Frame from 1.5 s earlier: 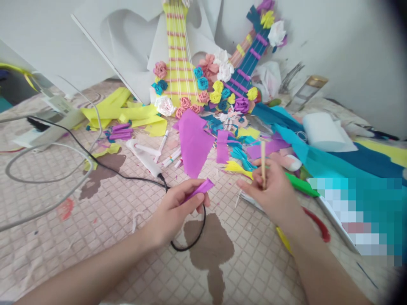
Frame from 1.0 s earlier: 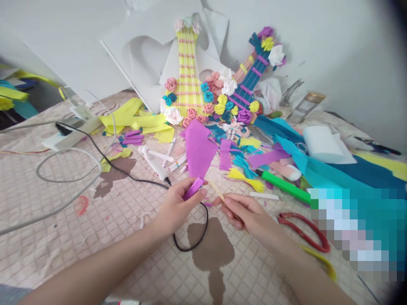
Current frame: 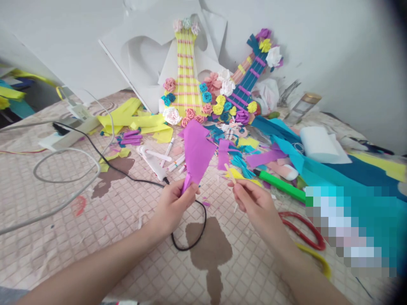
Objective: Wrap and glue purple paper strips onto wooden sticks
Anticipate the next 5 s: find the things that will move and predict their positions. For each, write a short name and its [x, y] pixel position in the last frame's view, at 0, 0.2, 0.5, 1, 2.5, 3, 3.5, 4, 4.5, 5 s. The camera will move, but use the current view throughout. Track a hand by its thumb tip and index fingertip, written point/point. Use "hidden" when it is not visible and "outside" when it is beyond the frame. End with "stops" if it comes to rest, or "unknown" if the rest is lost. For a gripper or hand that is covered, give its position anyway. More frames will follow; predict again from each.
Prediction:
folded purple paper strip: [187, 184] [188, 186] [199, 199] [198, 197] [207, 193] [200, 185] [202, 192] [199, 194] [197, 198] [198, 190]
thin wooden stick: [234, 180] [235, 181] [235, 197] [236, 195] [230, 179] [227, 169] [214, 176] [218, 188] [217, 193] [216, 194]
red and yellow handled scissors: [277, 221] [277, 221] [277, 221] [277, 221] [277, 221] [277, 221] [277, 221] [277, 221] [274, 219] [255, 204]
left hand: [198, 184]/[196, 197] [198, 183]/[204, 192] [211, 198]/[219, 203] [212, 199]/[221, 196] [220, 188]/[212, 193] [210, 178]/[210, 181] [208, 183]/[212, 194] [206, 182]/[212, 188] [208, 186]/[210, 186] [208, 189]/[205, 190]
right hand: [235, 185]/[228, 187] [233, 185]/[228, 188] [216, 198]/[218, 199] [220, 192]/[224, 202] [219, 178]/[216, 172] [217, 175]/[209, 168] [214, 181]/[216, 177] [241, 197]/[235, 191] [288, 238]/[283, 221] unknown

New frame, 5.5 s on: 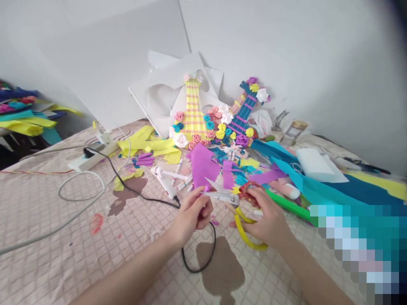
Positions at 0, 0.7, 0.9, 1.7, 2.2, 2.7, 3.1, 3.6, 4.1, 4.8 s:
folded purple paper strip: [205, 191] [207, 199] [207, 200] [209, 200] [209, 198] [209, 195] [211, 197] [212, 197] [213, 196] [215, 217]
red and yellow handled scissors: [237, 201] [236, 202] [236, 202] [236, 201] [245, 196] [241, 198] [240, 199] [240, 199] [242, 198] [251, 191]
left hand: [211, 195]/[207, 202] [215, 198]/[208, 211] [215, 198]/[208, 212] [216, 199]/[210, 212] [217, 198]/[219, 198] [212, 195]/[212, 207] [214, 197]/[213, 211] [215, 198]/[213, 209] [215, 198]/[219, 198] [218, 206]/[220, 192]
right hand: [235, 215]/[245, 192] [237, 215]/[245, 193] [238, 215]/[246, 195] [239, 210]/[247, 195] [240, 209]/[250, 194] [239, 211]/[250, 193] [240, 210]/[249, 193] [240, 210]/[248, 193] [242, 206]/[250, 196] [250, 200]/[258, 195]

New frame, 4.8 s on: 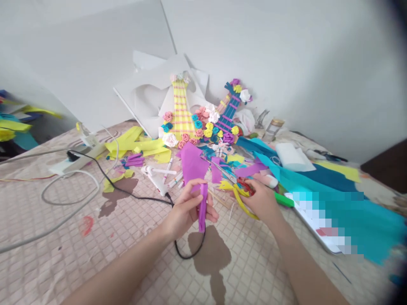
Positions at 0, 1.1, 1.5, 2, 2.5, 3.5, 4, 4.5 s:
folded purple paper strip: [203, 206] [204, 209] [201, 188] [215, 215] [213, 204] [212, 203] [212, 203] [214, 198]
thin wooden stick: [215, 189] [215, 203] [212, 198] [211, 192] stops
red and yellow handled scissors: [236, 183] [271, 221] stops
left hand: [205, 196]/[206, 184] [207, 193]/[209, 189] [204, 191]/[205, 188] [220, 213]/[220, 205] [217, 207]/[215, 215] [217, 205]/[214, 217] [215, 204]/[212, 216] [217, 204]/[215, 210]
right hand: [235, 191]/[242, 186] [225, 216]/[220, 211] [213, 193]/[214, 198] [215, 205]/[218, 207] [218, 197]/[219, 207] [216, 197]/[214, 201] [216, 197]/[216, 203] [211, 201]/[207, 213]

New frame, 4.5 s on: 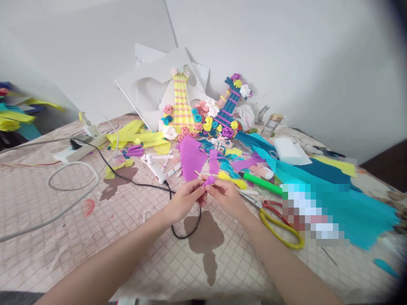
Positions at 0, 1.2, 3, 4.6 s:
folded purple paper strip: [208, 183] [202, 188] [193, 191] [194, 196]
red and yellow handled scissors: [261, 208] [261, 208] [239, 210] [231, 211]
left hand: [211, 187]/[209, 194] [205, 190]/[206, 195] [203, 186]/[210, 184] [206, 192]/[214, 190]
right hand: [205, 186]/[201, 197] [209, 191]/[200, 177] [243, 235]/[237, 218] [239, 225]/[235, 226]

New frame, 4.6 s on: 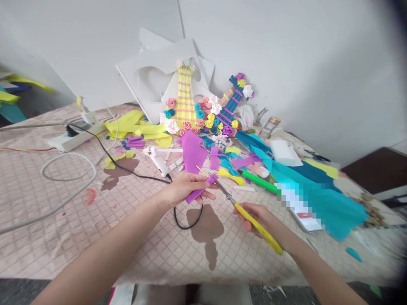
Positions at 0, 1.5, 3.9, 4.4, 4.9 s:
folded purple paper strip: [199, 190] [195, 177] [201, 182] [203, 174] [209, 175]
red and yellow handled scissors: [235, 204] [262, 209] [263, 206] stops
left hand: [212, 186]/[219, 184] [205, 174]/[204, 176] [209, 175]/[207, 171] [210, 176]/[209, 174] [212, 178]/[207, 164]
right hand: [240, 218]/[236, 218] [245, 191]/[240, 190] unknown

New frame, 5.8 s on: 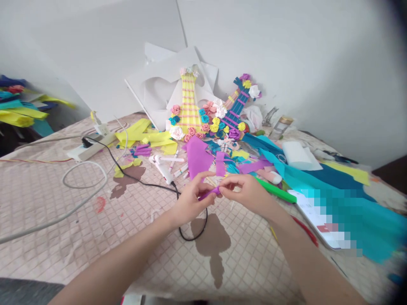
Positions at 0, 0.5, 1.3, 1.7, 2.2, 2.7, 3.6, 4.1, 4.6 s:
folded purple paper strip: [211, 192] [210, 192] [214, 189] [215, 190] [207, 198] [204, 197] [204, 192] [199, 195] [201, 192]
thin wooden stick: [221, 192] [221, 191] [222, 190] [226, 194] [217, 188] stops
red and yellow handled scissors: [273, 219] [273, 219] [273, 219] [273, 219] [272, 219] [274, 208] [252, 205] [274, 214] [275, 218]
left hand: [218, 194]/[216, 177] [216, 194]/[215, 177] [219, 192]/[211, 181] [220, 192]/[214, 182] [217, 189]/[217, 183] [213, 186]/[216, 189] [210, 189]/[214, 198] [203, 186]/[211, 191] [207, 181]/[215, 179]
right hand: [221, 189]/[218, 194] [221, 190]/[218, 193] [219, 195]/[210, 185] [228, 196]/[221, 184] [289, 239]/[286, 225] [276, 229]/[279, 213] [247, 219]/[257, 199] [276, 226]/[280, 212] [279, 230]/[279, 216]

